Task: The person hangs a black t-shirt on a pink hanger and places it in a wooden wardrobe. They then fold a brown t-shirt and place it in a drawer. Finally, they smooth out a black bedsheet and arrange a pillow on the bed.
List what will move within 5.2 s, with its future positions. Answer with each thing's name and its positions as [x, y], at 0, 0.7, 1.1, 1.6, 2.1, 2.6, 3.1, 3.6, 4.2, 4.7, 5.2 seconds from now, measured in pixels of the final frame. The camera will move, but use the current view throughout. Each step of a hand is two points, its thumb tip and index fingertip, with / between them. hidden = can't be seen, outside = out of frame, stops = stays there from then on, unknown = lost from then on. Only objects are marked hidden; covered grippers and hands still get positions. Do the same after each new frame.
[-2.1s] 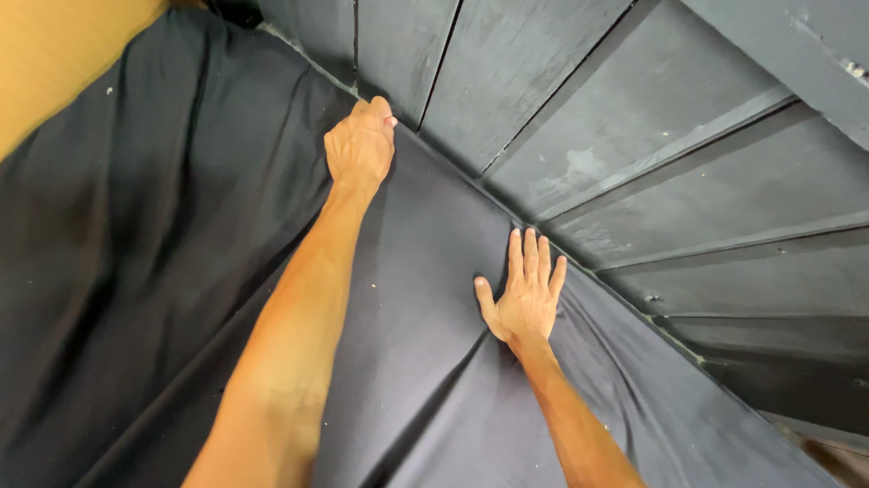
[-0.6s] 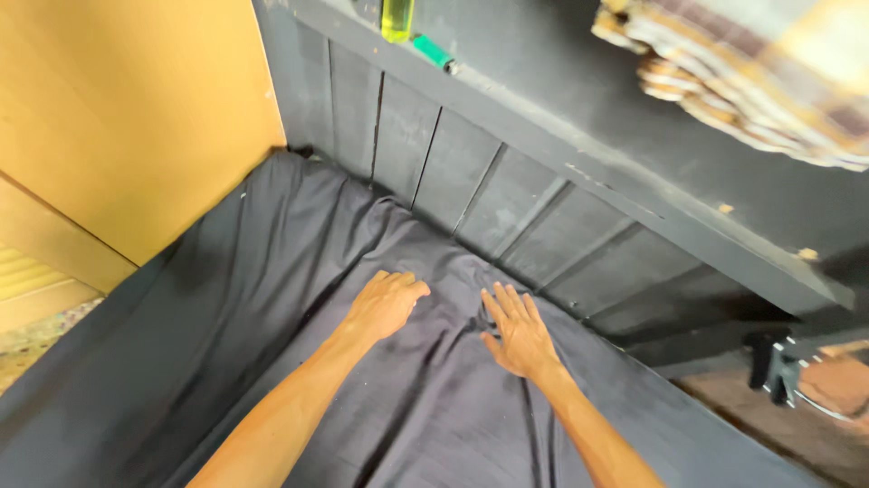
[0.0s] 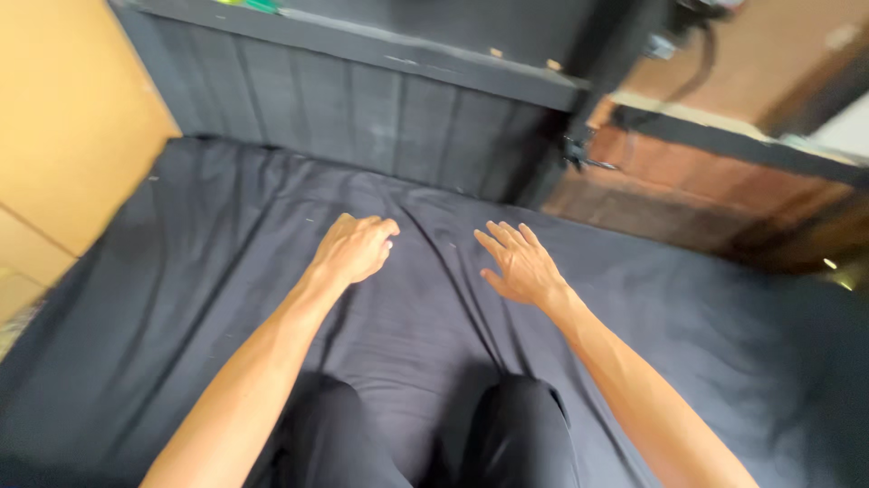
black bedsheet: [441, 325] [441, 325] [441, 325] [543, 367] [545, 364] [543, 366] [550, 371] [568, 371] [575, 368] [611, 384] [611, 387]
left hand: [388, 241]/[392, 233] [580, 322]/[575, 290] [593, 299]/[579, 272] [599, 290]/[585, 255] [601, 273]/[587, 239] [604, 223]/[596, 218] [606, 213]/[598, 215] [621, 231]/[605, 232] [627, 241]/[610, 233] [661, 254]/[661, 236] [700, 265]/[674, 240]
right hand: [485, 272]/[481, 231] [648, 329]/[663, 297] [629, 306]/[642, 278] [608, 289]/[631, 263] [611, 268]/[636, 244] [617, 273]/[640, 249] [615, 269]/[639, 247] [660, 240]/[662, 244] [686, 237]/[689, 239] [702, 258]/[722, 252] [708, 264]/[725, 251]

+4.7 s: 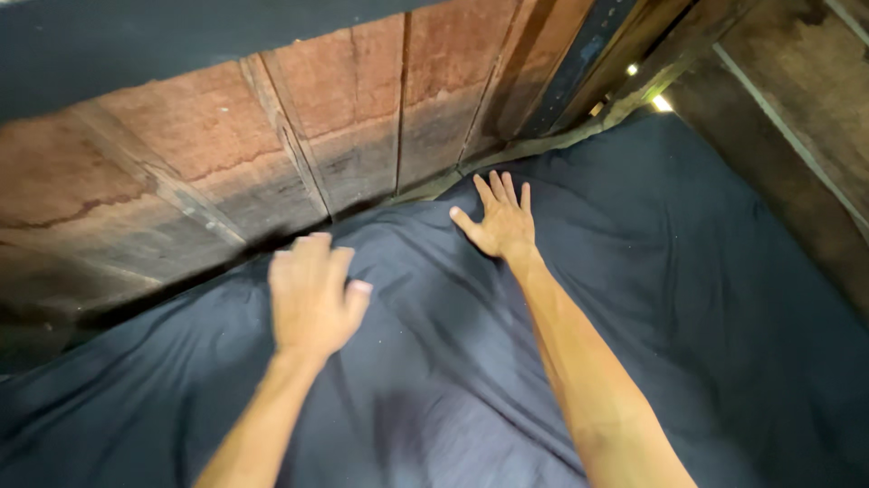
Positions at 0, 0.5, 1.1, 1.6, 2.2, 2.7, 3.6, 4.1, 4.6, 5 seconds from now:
black bedsheet: [462, 373] [462, 381] [454, 392] [438, 392] [273, 467] [273, 467] [273, 467] [273, 467] outside outside
left hand: [363, 292]/[344, 256] [443, 254]/[389, 218] [417, 337]/[383, 280] [396, 390]/[355, 324] outside/[314, 416] outside unknown
right hand: [453, 213]/[479, 175] [460, 233]/[475, 190] [441, 215]/[455, 181] [431, 261]/[435, 218] [469, 485]/[455, 406] outside outside outside outside outside

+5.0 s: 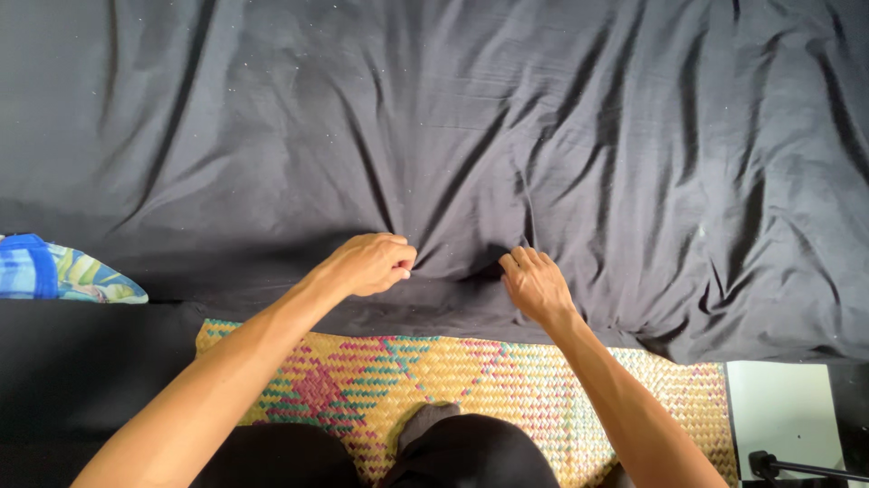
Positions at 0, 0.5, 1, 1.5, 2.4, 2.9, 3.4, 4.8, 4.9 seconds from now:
black bedsheet: [455, 136] [466, 134] [559, 173] [573, 179] [663, 164] [672, 185] [599, 203] [497, 220] [499, 225]
left hand: [405, 272]/[396, 271] [423, 302]/[431, 272] [541, 282]/[531, 263] [591, 283]/[584, 280] [669, 303]/[674, 285] [697, 299]/[700, 285] [599, 301]/[574, 297] [401, 343]/[396, 341] [396, 330]/[391, 330]
right hand: [503, 281]/[503, 265] [523, 293]/[523, 285] [645, 283]/[648, 264] [644, 279]/[643, 277] [723, 295]/[732, 281] [764, 304]/[774, 302] [627, 345]/[632, 336] [469, 343]/[470, 338] [467, 345]/[471, 343]

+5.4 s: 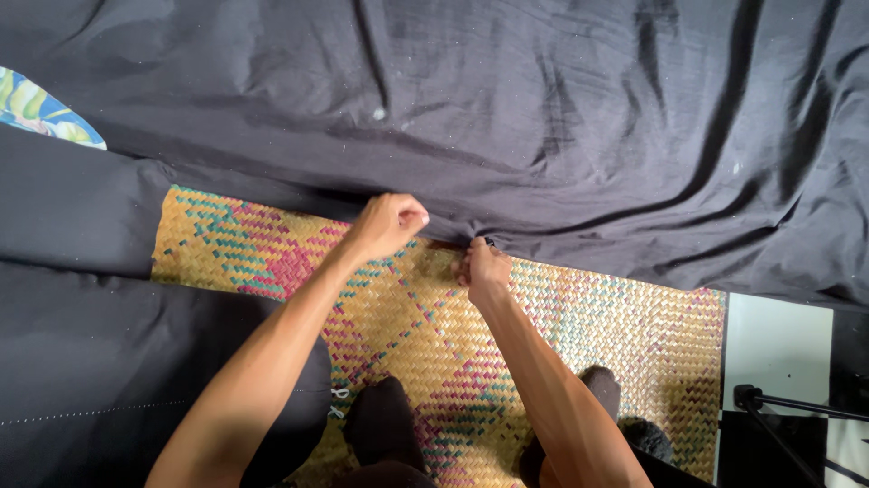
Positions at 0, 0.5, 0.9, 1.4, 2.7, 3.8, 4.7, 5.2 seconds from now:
black bedsheet: [516, 102] [516, 85] [511, 86] [509, 88] [525, 51] [517, 29] [524, 38] [524, 38]
left hand: [425, 215]/[422, 213] [413, 224]/[426, 235] [377, 216]/[399, 203] [402, 210]/[410, 208] [379, 175]/[389, 188] [368, 175]/[356, 172] [514, 139]/[500, 127] [696, 203]/[686, 190]
right hand: [476, 237]/[471, 249] [487, 239]/[486, 250] [492, 241]/[490, 261] [500, 220]/[497, 243] [511, 191]/[470, 219] [467, 204]/[480, 192] [722, 211]/[721, 184] [810, 217]/[805, 217]

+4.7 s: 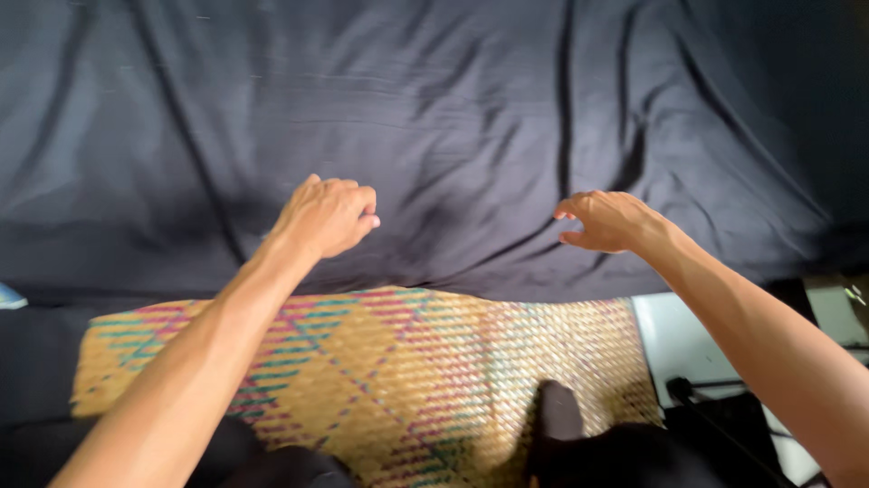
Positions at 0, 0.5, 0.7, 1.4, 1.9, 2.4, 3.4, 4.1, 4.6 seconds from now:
black bedsheet: [407, 115] [407, 115] [451, 136] [464, 150] [467, 161] [470, 166] [483, 167] [475, 170] [456, 174]
left hand: [376, 221]/[363, 214] [549, 234]/[539, 226] [574, 242]/[566, 233] [610, 239]/[609, 235] [612, 260]/[607, 254] [583, 285]/[585, 286] [636, 282]/[624, 285] [603, 325]/[600, 325] [610, 292]/[588, 284]
right hand: [565, 237]/[561, 216] [654, 222]/[653, 223] [658, 213]/[652, 203] [685, 229]/[688, 228] [664, 261]/[671, 272] [645, 285]/[647, 289] [664, 282]/[639, 273] [644, 312]/[644, 313] [647, 267]/[620, 278]

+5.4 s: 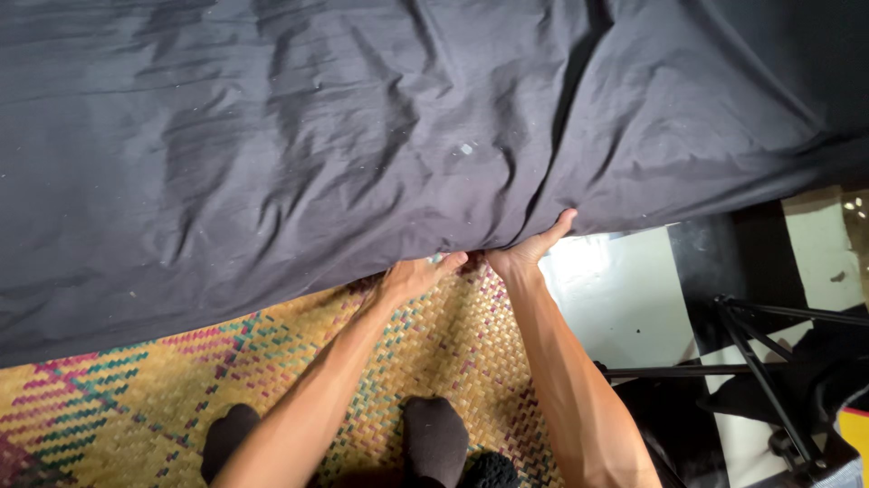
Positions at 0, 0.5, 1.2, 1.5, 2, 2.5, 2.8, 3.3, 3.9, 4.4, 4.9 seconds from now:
black bedsheet: [319, 115] [299, 110] [288, 85] [254, 22] [254, 22] [254, 22] [254, 22] [254, 22] [254, 22] outside outside
left hand: [461, 257]/[444, 228] [447, 315]/[413, 257] [435, 293]/[417, 287] [370, 268]/[368, 239] outside outside outside outside outside outside outside
right hand: [573, 213]/[515, 189] [551, 216]/[503, 236] [511, 223]/[531, 234] [447, 212]/[462, 171] [182, 224]/[134, 146] outside outside outside outside outside outside

